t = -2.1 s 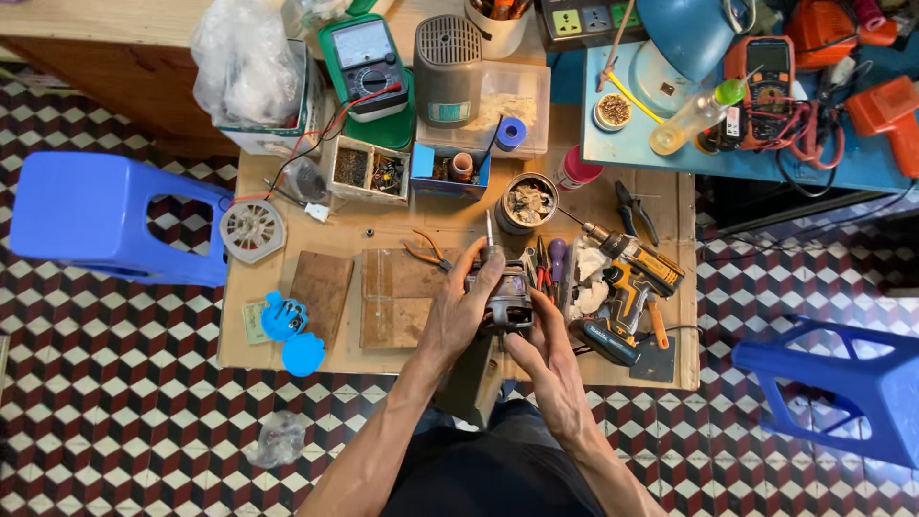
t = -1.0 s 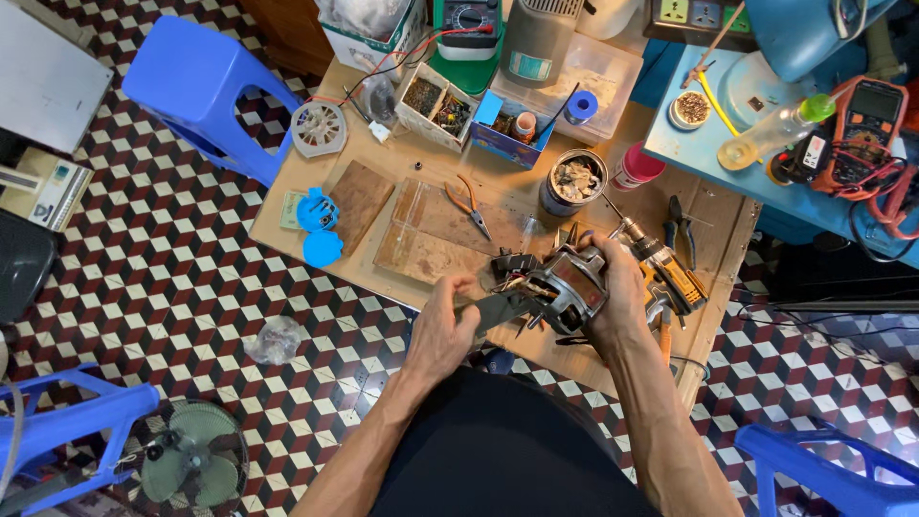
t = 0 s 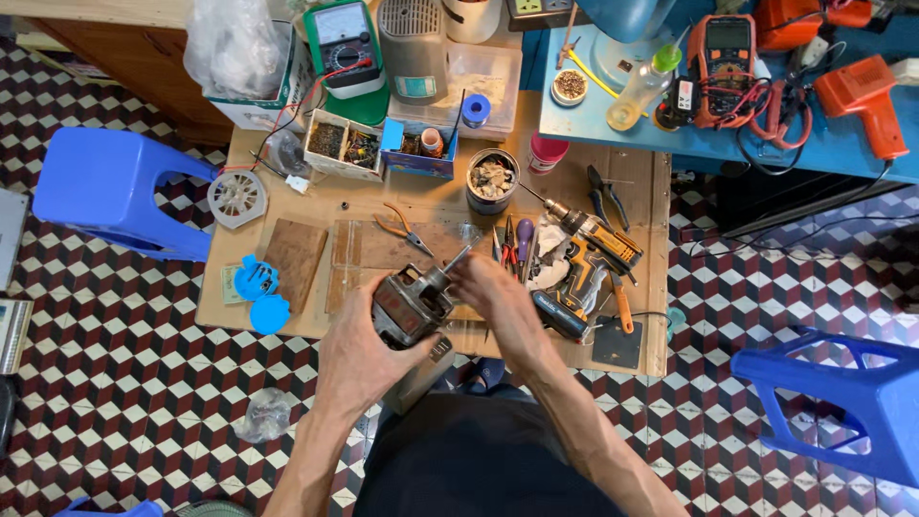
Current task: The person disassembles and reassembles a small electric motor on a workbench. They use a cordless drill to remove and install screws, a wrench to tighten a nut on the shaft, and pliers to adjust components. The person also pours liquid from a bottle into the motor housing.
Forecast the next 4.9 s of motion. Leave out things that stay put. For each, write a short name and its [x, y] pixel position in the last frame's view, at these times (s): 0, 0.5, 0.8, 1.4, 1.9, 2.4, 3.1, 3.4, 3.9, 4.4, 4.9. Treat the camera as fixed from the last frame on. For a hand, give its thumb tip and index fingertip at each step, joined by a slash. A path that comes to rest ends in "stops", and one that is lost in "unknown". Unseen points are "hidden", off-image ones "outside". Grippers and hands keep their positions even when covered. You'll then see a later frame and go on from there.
small metal electric motor with shaft and bracket: [406, 306] [391, 312] [402, 322] [425, 325] [420, 300] [424, 308] [420, 314] [430, 315] [430, 320] [433, 318] [441, 326]
long-nose pliers with red and black handles: [510, 248] [510, 248] [520, 254] [541, 259] [563, 250] [516, 247] [521, 249] [537, 224] [518, 233] stops
left hand: [434, 342]/[386, 275] [419, 341]/[365, 280] [426, 350]/[374, 287] [457, 356]/[403, 293] [454, 330]/[405, 272] [458, 336]/[408, 278] [454, 343]/[404, 282] [464, 348]/[411, 285] [465, 350]/[409, 289] [467, 351]/[409, 292] [474, 356]/[416, 296]
right hand: [489, 264]/[465, 261] [512, 287]/[519, 281] [511, 269]/[523, 270] [542, 264]/[546, 259] [549, 255]/[531, 266] [519, 265]/[516, 257] [517, 268]/[520, 261] [521, 241]/[515, 246] [500, 257]/[493, 257] [497, 252]/[495, 253] [497, 250]/[502, 251]

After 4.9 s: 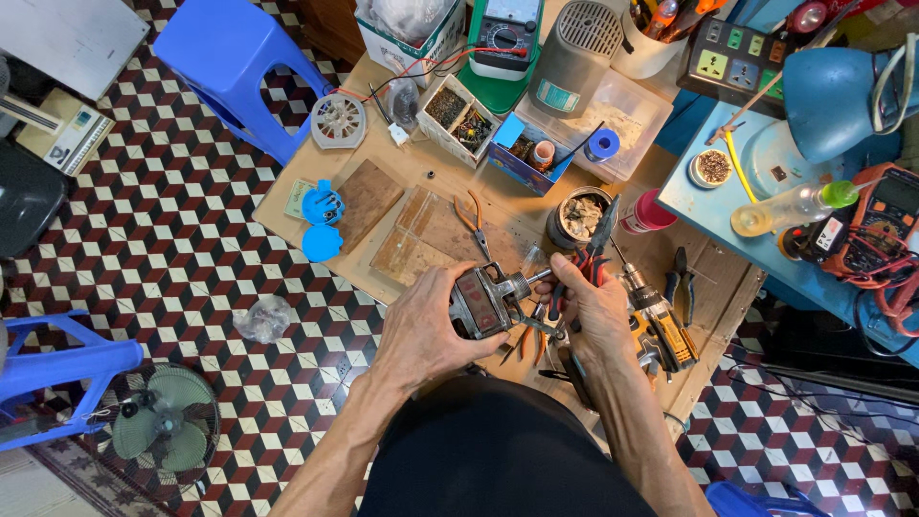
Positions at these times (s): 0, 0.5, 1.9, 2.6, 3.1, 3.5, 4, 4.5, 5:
small metal electric motor with shaft and bracket: [481, 303] [478, 306] [531, 326] [479, 313] [478, 307] [477, 304] [475, 304] [467, 302] [466, 291]
long-nose pliers with red and black handles: [590, 256] [592, 287] [662, 283] [582, 304] [575, 306] [580, 299] [575, 300] [570, 299] [562, 273]
left hand: [499, 342]/[471, 265] [502, 341]/[464, 269] [556, 358]/[509, 282] [505, 345]/[464, 274] [509, 339]/[467, 269] [504, 339]/[464, 268] [499, 335]/[463, 266] [494, 338]/[454, 267] [486, 300]/[466, 275]
right hand: [559, 259]/[561, 262] [581, 306]/[581, 316] [643, 287]/[692, 310] [567, 316]/[574, 319] [560, 319]/[570, 325] [567, 311]/[574, 318] [561, 312]/[573, 322] [555, 310]/[567, 320] [550, 287]/[561, 294]

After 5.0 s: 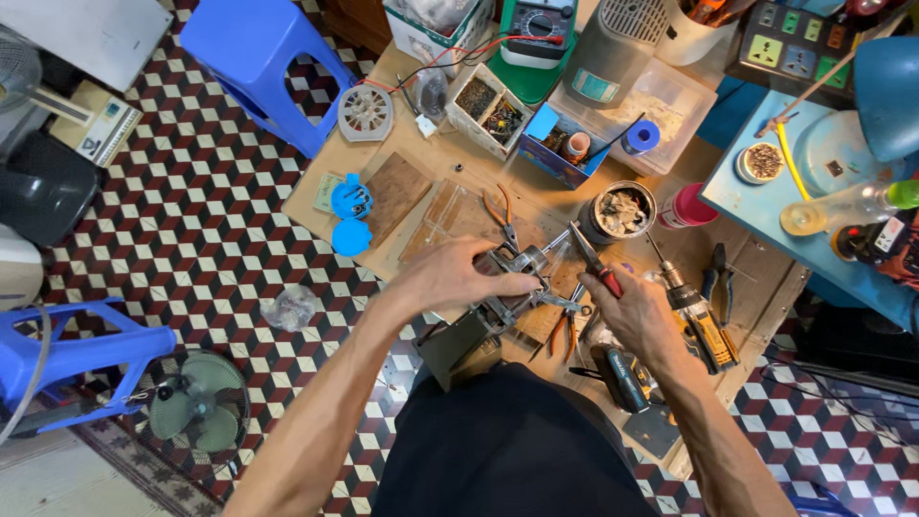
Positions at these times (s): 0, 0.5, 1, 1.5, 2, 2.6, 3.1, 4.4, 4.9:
small metal electric motor with shaft and bracket: [503, 284] [497, 292] [516, 306] [508, 318] [506, 316] [510, 333] [515, 359] [548, 422] [552, 423]
long-nose pliers with red and black handles: [597, 267] [559, 248] [576, 427] [524, 412] [537, 422] [623, 424] [604, 331] [605, 348] [605, 348]
left hand: [525, 294]/[501, 268] [508, 281]/[502, 290] [512, 300]/[509, 318] [505, 314]/[508, 330] [500, 313]/[505, 328] [504, 333]/[503, 346] [513, 362]/[509, 345] [553, 321]/[557, 327] [557, 320]/[559, 328]
right hand: [585, 281]/[596, 288] [549, 265]/[556, 264] [548, 429]/[589, 418] [503, 394]/[556, 394] [500, 397]/[553, 394] [594, 418]/[627, 422] [599, 356]/[616, 345] [497, 417]/[595, 427] [503, 417]/[595, 429]

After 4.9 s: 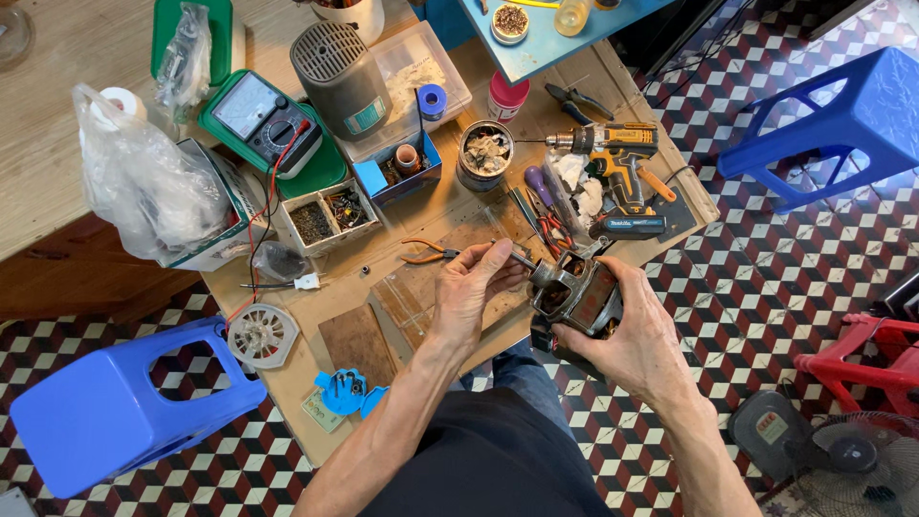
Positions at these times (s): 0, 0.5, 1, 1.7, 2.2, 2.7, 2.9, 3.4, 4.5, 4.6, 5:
small metal electric motor with shaft and bracket: [582, 294] [577, 297] [571, 295] [573, 302] [575, 302] [559, 307] [560, 299] [553, 269] [436, 336] [411, 321] [397, 277]
left hand: [500, 247]/[507, 249] [501, 244]/[508, 249] [492, 246]/[502, 244] [492, 247]/[503, 251] [490, 247]/[503, 251] [479, 240]/[504, 231] [485, 230]/[509, 225] [521, 275]/[516, 260] [458, 330]/[398, 304] [433, 313]/[383, 290] [420, 265]/[389, 242]
right hand: [560, 333]/[601, 262] [555, 336]/[598, 265] [550, 335]/[594, 264] [554, 340]/[594, 268] [553, 340]/[593, 267] [528, 339]/[582, 270] [528, 329]/[586, 264] [530, 305]/[572, 236] [505, 384]/[471, 310] [483, 373]/[451, 294] [482, 335]/[434, 270]

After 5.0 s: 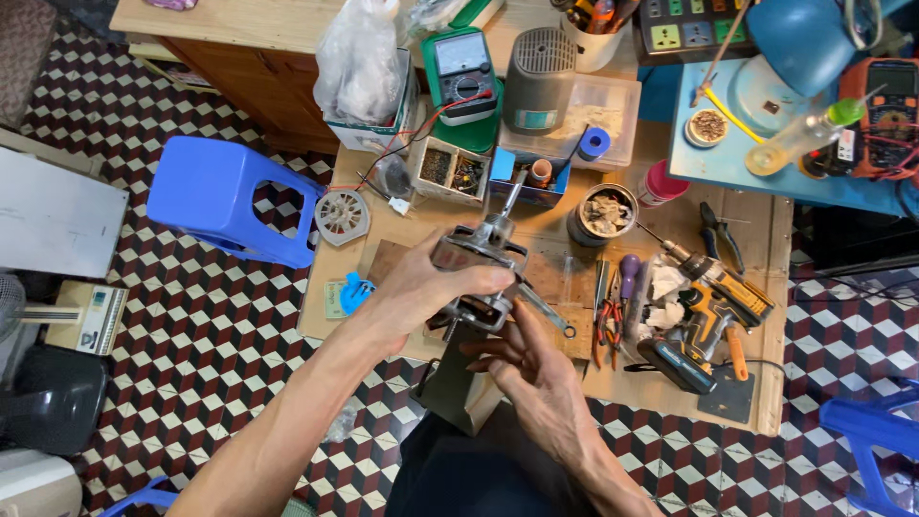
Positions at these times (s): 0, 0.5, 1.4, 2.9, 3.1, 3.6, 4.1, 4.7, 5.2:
small metal electric motor with shaft and bracket: [475, 276] [486, 286] [469, 269] [497, 280] [513, 282] [513, 276] [501, 284] [489, 285] [497, 284]
long-nose pliers with red and black handles: [610, 310] [610, 310] [610, 310] [626, 259] [619, 233] [677, 198] [589, 199] [569, 204] [579, 198]
left hand: [499, 280]/[491, 246] [499, 296]/[504, 255] [491, 307]/[450, 218] [508, 313]/[495, 243] [526, 312]/[508, 235] [526, 308]/[505, 231] [514, 314]/[491, 239] [500, 318]/[481, 238] [514, 313]/[501, 239]
right hand: [499, 371]/[505, 293] [491, 372]/[502, 302] [482, 372]/[464, 326] [621, 286]/[631, 254] [625, 252]/[628, 200] [649, 213]/[660, 189] [568, 215]/[562, 200] [551, 218]/[543, 206] [559, 215]/[560, 205]

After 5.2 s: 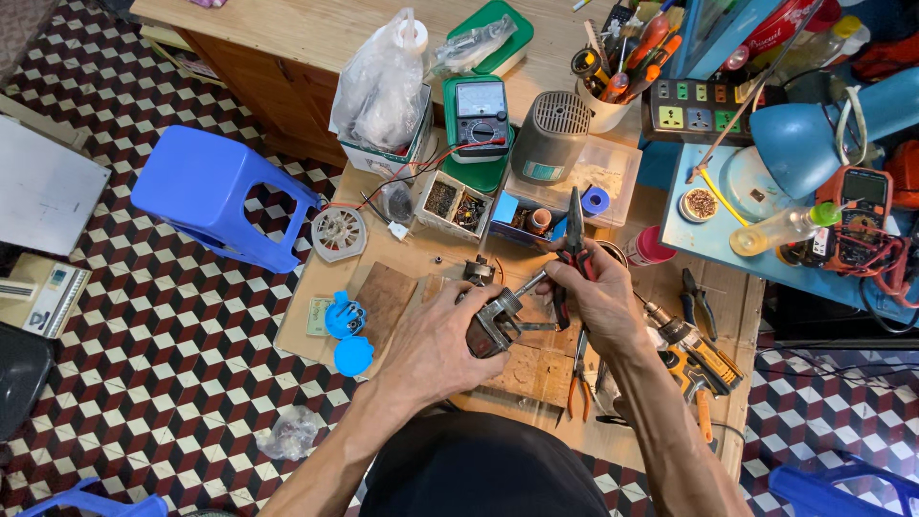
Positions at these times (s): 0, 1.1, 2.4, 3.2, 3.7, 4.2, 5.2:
small metal electric motor with shaft and bracket: [490, 326] [494, 341] [524, 346] [504, 330] [492, 332] [486, 318] [480, 313]
long-nose pliers with red and black handles: [573, 254] [580, 297] [608, 283] [623, 295] [591, 299] [578, 325] [537, 345]
left hand: [503, 356]/[498, 284] [496, 383]/[507, 296] [541, 378]/[517, 294] [516, 368]/[496, 279] [501, 368]/[487, 281] [495, 356]/[477, 274] [491, 354]/[466, 262]
right hand: [552, 266]/[553, 256] [570, 305]/[580, 299] [574, 274]/[570, 298] [603, 305]/[593, 289] [574, 310]/[562, 316] [570, 337]/[561, 344] [538, 330]/[542, 324]

